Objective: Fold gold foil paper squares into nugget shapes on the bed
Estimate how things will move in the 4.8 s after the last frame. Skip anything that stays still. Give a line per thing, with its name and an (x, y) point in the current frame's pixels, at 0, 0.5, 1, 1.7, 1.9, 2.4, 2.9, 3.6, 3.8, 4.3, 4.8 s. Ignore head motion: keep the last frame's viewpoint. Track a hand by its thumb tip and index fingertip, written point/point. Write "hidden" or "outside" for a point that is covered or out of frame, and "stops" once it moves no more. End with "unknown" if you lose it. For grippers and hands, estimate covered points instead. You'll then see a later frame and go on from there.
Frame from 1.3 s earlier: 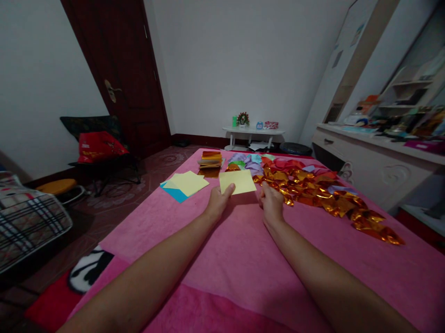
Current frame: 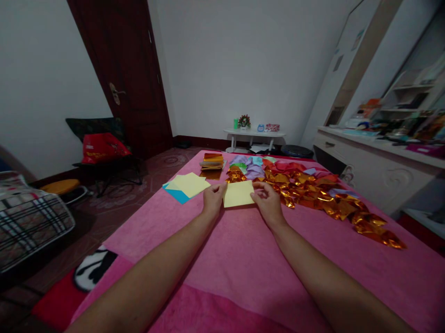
pale yellow paper square: (239, 193) (239, 194) (239, 195) (242, 198) (243, 202) (244, 202) (244, 203) (245, 205) (245, 206) (245, 205) (239, 192)
left hand: (227, 183)/(227, 193) (228, 183)/(228, 193) (228, 184)/(228, 193) (233, 186)/(231, 195) (235, 188)/(234, 196) (239, 195)/(241, 189) (240, 196)/(241, 191) (240, 198)/(243, 193) (240, 198)/(243, 192) (238, 198)/(241, 193) (232, 188)/(230, 187)

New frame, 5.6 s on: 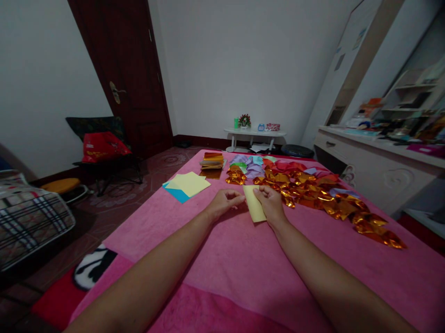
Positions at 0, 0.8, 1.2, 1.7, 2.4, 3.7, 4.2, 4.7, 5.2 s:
pale yellow paper square: (254, 203) (254, 202) (255, 201) (255, 201) (245, 193) (237, 209) (238, 210) (237, 203) (238, 205)
left hand: (246, 197)/(245, 202) (249, 214)/(252, 201) (252, 219)/(255, 207) (252, 218)/(254, 208) (240, 194)/(239, 191) (231, 205)/(235, 203) (221, 235)/(239, 223) (230, 212)/(231, 220) (228, 217)/(228, 215)
right hand: (253, 189)/(253, 191) (255, 189)/(256, 191) (258, 188)/(258, 190) (258, 187)/(258, 190) (256, 190)/(257, 190) (244, 216)/(233, 209) (252, 227)/(243, 230) (254, 213)/(254, 224) (252, 218)/(256, 219)

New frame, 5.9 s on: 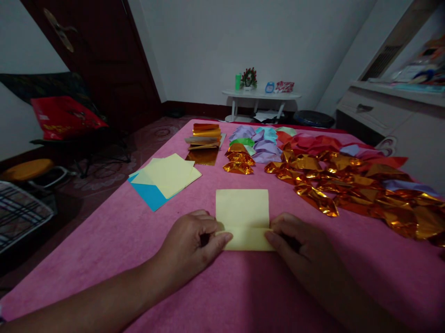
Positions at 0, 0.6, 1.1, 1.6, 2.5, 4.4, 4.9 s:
pale yellow paper square: (243, 219) (242, 219) (243, 219) (246, 219) (259, 188) (264, 180) (260, 193)
left hand: (229, 234)/(211, 251) (226, 234)/(209, 247) (225, 232)/(211, 244) (224, 234)/(213, 227) (256, 205)/(250, 198) (272, 210)/(267, 202) (256, 215)/(243, 216)
right hand: (270, 234)/(279, 248) (268, 234)/(277, 245) (268, 234)/(278, 245) (270, 231)/(271, 232) (267, 205)/(268, 190) unknown

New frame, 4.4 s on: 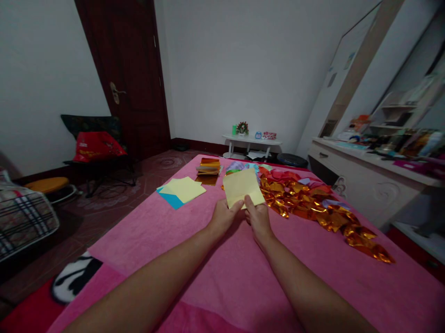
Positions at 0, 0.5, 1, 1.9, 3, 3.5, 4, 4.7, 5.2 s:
pale yellow paper square: (243, 188) (241, 196) (236, 198) (248, 191) (244, 212) (244, 214) (243, 211) (249, 222) (253, 213)
left hand: (245, 201)/(245, 202) (238, 205)/(232, 210) (214, 184)/(212, 195) (229, 192)/(230, 198) (235, 197)/(233, 208) unknown

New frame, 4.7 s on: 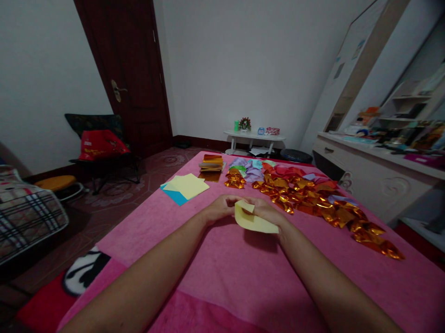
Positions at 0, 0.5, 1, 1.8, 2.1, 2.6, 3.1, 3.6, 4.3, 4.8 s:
pale yellow paper square: (253, 217) (257, 209) (250, 203) (245, 203) (244, 204) (243, 206) (243, 207) (245, 207) (242, 200) (241, 203)
left hand: (245, 211)/(249, 204) (241, 201)/(244, 211) (233, 190)/(230, 195) (239, 199)/(238, 190) (241, 201)/(240, 191) (241, 199)/(238, 190) (239, 198)/(238, 194) (240, 200)/(240, 194) (239, 198)/(238, 191) (241, 200)/(239, 191)
right hand: (237, 208)/(236, 203) (240, 204)/(241, 208) (253, 189)/(248, 194) (251, 199)/(250, 187) (249, 199)/(248, 189) (249, 198)/(247, 190) (250, 199)/(247, 194) (251, 199)/(251, 192) (253, 198)/(250, 196) (252, 200)/(251, 199)

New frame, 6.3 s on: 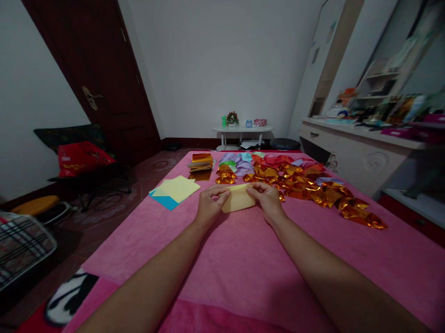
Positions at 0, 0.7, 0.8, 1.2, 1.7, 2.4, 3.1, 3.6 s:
pale yellow paper square: (238, 198) (240, 198) (241, 198) (242, 198) (245, 198) (247, 198) (245, 198) (237, 203)
right hand: (247, 189)/(248, 186) (250, 189)/(253, 186) (250, 188)/(254, 186) (251, 187)/(255, 186) (252, 187)/(256, 187) (255, 184)/(259, 185) (255, 183)/(258, 183) (247, 189)/(250, 188)

